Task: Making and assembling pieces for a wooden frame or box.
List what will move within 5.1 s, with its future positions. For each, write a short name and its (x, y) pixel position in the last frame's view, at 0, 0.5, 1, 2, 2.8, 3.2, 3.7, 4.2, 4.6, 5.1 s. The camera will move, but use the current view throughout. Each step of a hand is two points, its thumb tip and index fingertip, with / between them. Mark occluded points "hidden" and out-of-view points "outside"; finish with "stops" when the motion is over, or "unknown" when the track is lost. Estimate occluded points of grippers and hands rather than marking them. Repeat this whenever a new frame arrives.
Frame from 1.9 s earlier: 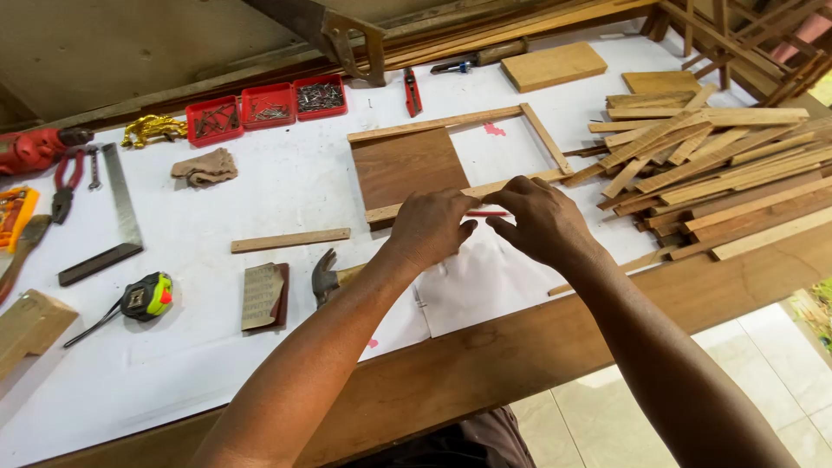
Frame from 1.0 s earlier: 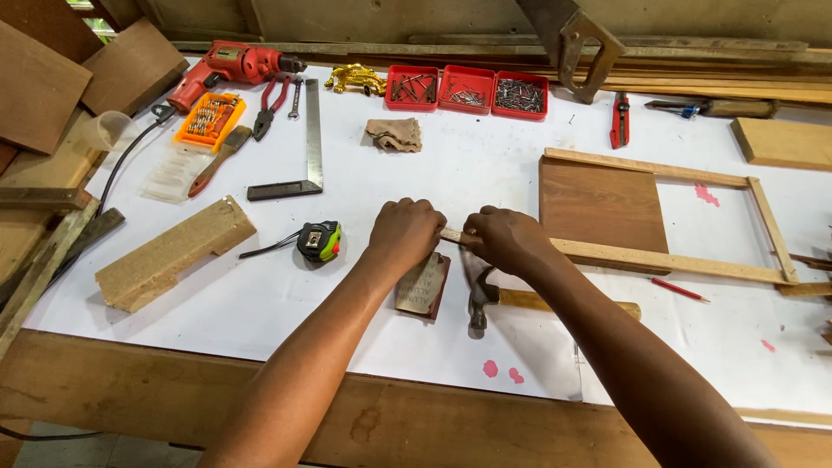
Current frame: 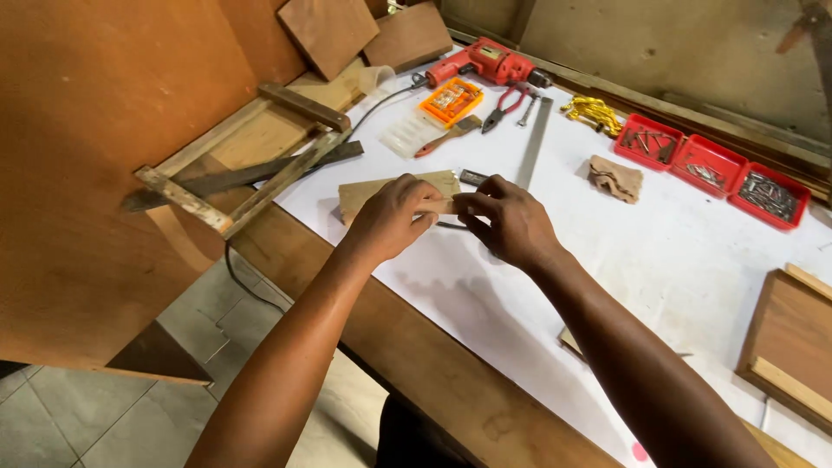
thin wooden strip: (439, 205) (384, 185) (410, 204) (429, 219) (434, 219) (450, 226) (450, 226) (441, 213) (438, 213) (441, 233)
thick wooden block with nails: (397, 198) (388, 202) (416, 209) (431, 226) (439, 222) stops
folded sandpaper: (572, 342) (572, 342) (572, 342) (572, 342) (572, 342) (572, 342) (601, 313) (447, 232) (439, 229) (438, 199)
left hand: (434, 217)/(432, 197) (376, 199)/(370, 180) (416, 232)/(392, 196) (430, 242)/(415, 206) (442, 251)/(421, 201) (568, 313)/(566, 271) (590, 313)/(610, 264) (439, 247)/(436, 191) (434, 246)/(428, 210) (440, 227)/(427, 181)
right hand: (464, 220)/(458, 203) (415, 197)/(402, 184) (425, 206)/(424, 199) (432, 219)/(434, 192) (441, 223)/(445, 192) (574, 290)/(574, 261) (617, 296)/(613, 280) (469, 252)/(453, 221) (450, 247)/(435, 216) (441, 211)/(429, 194)

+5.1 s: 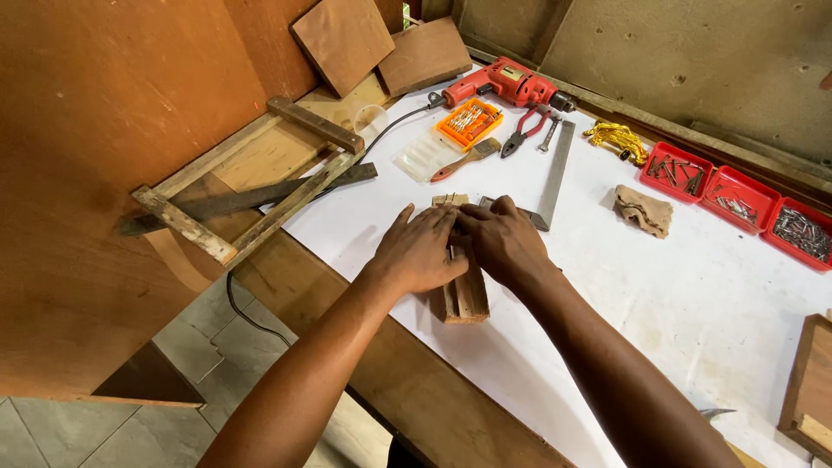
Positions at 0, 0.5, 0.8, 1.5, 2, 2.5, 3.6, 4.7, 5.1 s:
thin wooden strip: (460, 264) (457, 288) (461, 271) (459, 229) (462, 236) (462, 232) (600, 272) (620, 276) (620, 278)
thick wooden block with nails: (459, 260) (459, 260) (459, 260) (459, 260) (459, 260) (459, 260) (616, 276) (650, 293) (650, 293)
folded sandpaper: (459, 229) (454, 247) (455, 233) (461, 261) (461, 228) (457, 197) (643, 262) (650, 277) (619, 278)
left hand: (462, 260)/(447, 208) (469, 362)/(444, 241) (468, 332)/(450, 236) (458, 292)/(449, 217) (470, 298)/(442, 203) (503, 283)/(442, 202) (578, 304)/(593, 239) (581, 288)/(582, 272) (571, 290)/(582, 246)
right hand: (463, 244)/(450, 224) (469, 268)/(451, 238) (469, 254)/(458, 225) (490, 279)/(465, 254) (478, 250)/(464, 224) (472, 225)/(457, 202) (628, 295)/(641, 263) (627, 306)/(624, 270) (614, 305)/(593, 275)

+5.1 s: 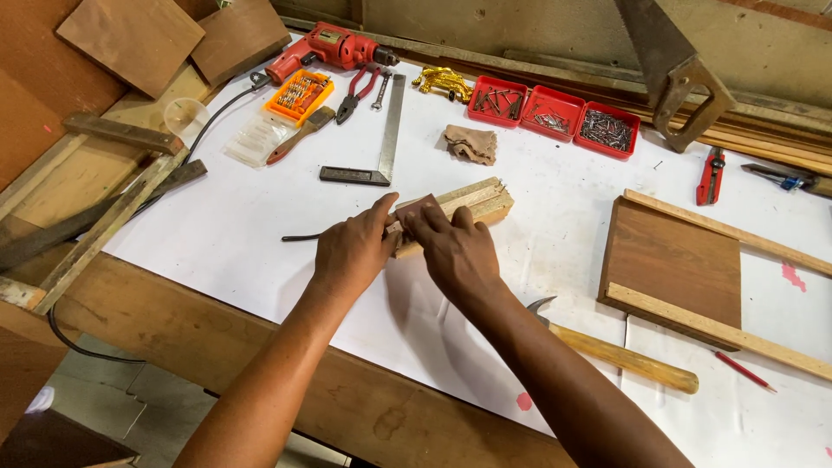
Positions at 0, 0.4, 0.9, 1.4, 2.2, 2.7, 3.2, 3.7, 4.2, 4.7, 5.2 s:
thin wooden strip: (439, 212) (440, 212) (439, 205) (436, 208) (437, 208) (436, 212) (434, 213) (437, 210) (430, 212) (437, 206) (421, 213)
folded sandpaper: (417, 213) (478, 195) (418, 209) (477, 192) (458, 195) (445, 205) (438, 209) (445, 202) stops
left hand: (396, 237)/(390, 194) (395, 239)/(392, 232) (395, 229)/(394, 223) (390, 234)/(386, 226) (393, 234)/(389, 199) (390, 235)/(390, 190) (387, 234)/(388, 188) (383, 236)/(383, 186) (383, 237)/(383, 197) (391, 231)/(390, 192) (380, 234)/(379, 195)
right hand: (432, 239)/(408, 217) (486, 216)/(469, 196) (423, 236)/(412, 210) (485, 209)/(469, 193) (463, 213)/(446, 194) (449, 224)/(433, 207) (440, 224)/(425, 209) (451, 224)/(435, 210) (446, 222)/(428, 207) (443, 221)/(428, 204) (449, 220)/(436, 202)

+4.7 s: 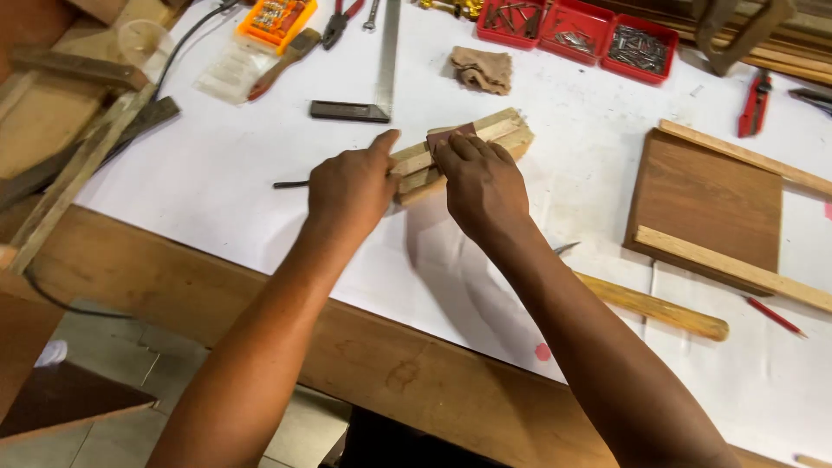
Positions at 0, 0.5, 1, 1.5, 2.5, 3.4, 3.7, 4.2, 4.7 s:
thin wooden strip: (449, 147) (430, 155) (446, 150) (430, 156) (444, 157) (445, 147) (448, 140) (442, 144) (443, 146)
folded sandpaper: (451, 140) (456, 140) (425, 152) (481, 131) (435, 160) (417, 145) (425, 142) (447, 141) (481, 126)
left hand: (397, 177)/(394, 132) (384, 181)/(382, 136) (387, 178)/(384, 129) (385, 179)/(381, 138) (389, 168)/(390, 159) (397, 169)/(393, 154) (398, 167)/(390, 157) (403, 169)/(388, 154) (398, 171)/(384, 159)
right hand: (456, 165)/(438, 145) (462, 164)/(447, 142) (432, 179)/(414, 153) (500, 153)/(473, 133) (454, 192)/(422, 162) (434, 172)/(408, 149) (444, 170)/(415, 145) (456, 167)/(432, 143) (491, 145)/(468, 128)

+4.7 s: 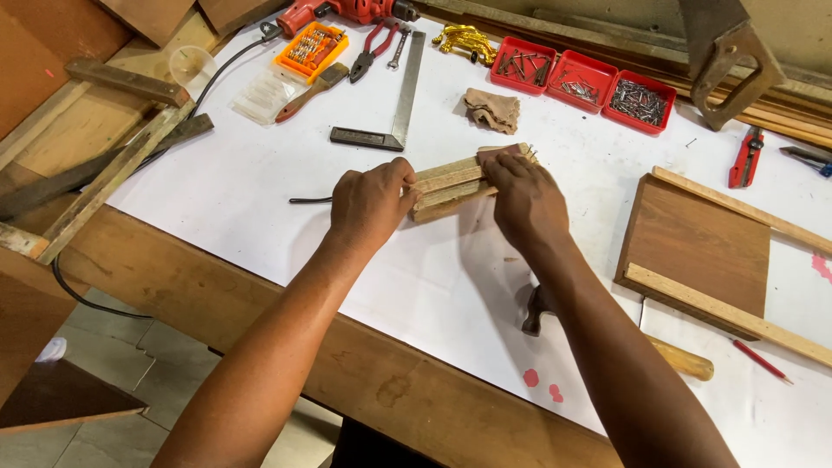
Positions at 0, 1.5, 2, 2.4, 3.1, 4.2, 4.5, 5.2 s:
folded sandpaper: (499, 159) (444, 180) (505, 156) (448, 175) (480, 166) (440, 176) (486, 163) (440, 177)
left hand: (418, 194)/(406, 182) (418, 187)/(411, 182) (419, 196)/(408, 192) (422, 194)/(420, 190) (418, 193)/(415, 153) (419, 193)/(416, 160) stops
right hand: (508, 177)/(487, 159) (452, 207)/(431, 185) (510, 179)/(492, 160) (446, 204)/(435, 175) (486, 188)/(466, 169) (451, 206)/(425, 180) (494, 179)/(466, 166) (451, 207)/(428, 181)

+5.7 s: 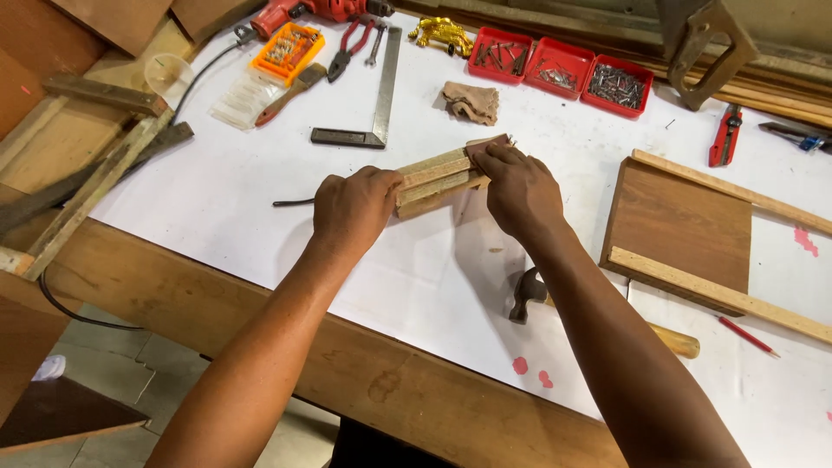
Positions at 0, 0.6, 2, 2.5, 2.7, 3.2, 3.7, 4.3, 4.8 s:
folded sandpaper: (487, 149) (429, 243) (427, 165) (473, 149) (421, 167) (487, 139) (418, 196) (396, 270) (396, 270)
left hand: (396, 190)/(393, 176) (395, 184)/(394, 180) (393, 187)/(394, 174) (398, 189)/(396, 178) (397, 190)/(395, 178) (399, 189)/(394, 179) (393, 201)/(395, 176) (389, 207)/(389, 194) (439, 202)/(433, 164)
right hand: (504, 171)/(473, 151) (451, 271)/(418, 246) (431, 203)/(417, 172) (469, 171)/(457, 156) (421, 199)/(408, 177) (480, 162)/(472, 146) (426, 239)/(409, 209) (411, 272)/(397, 248) (455, 187)/(450, 161)

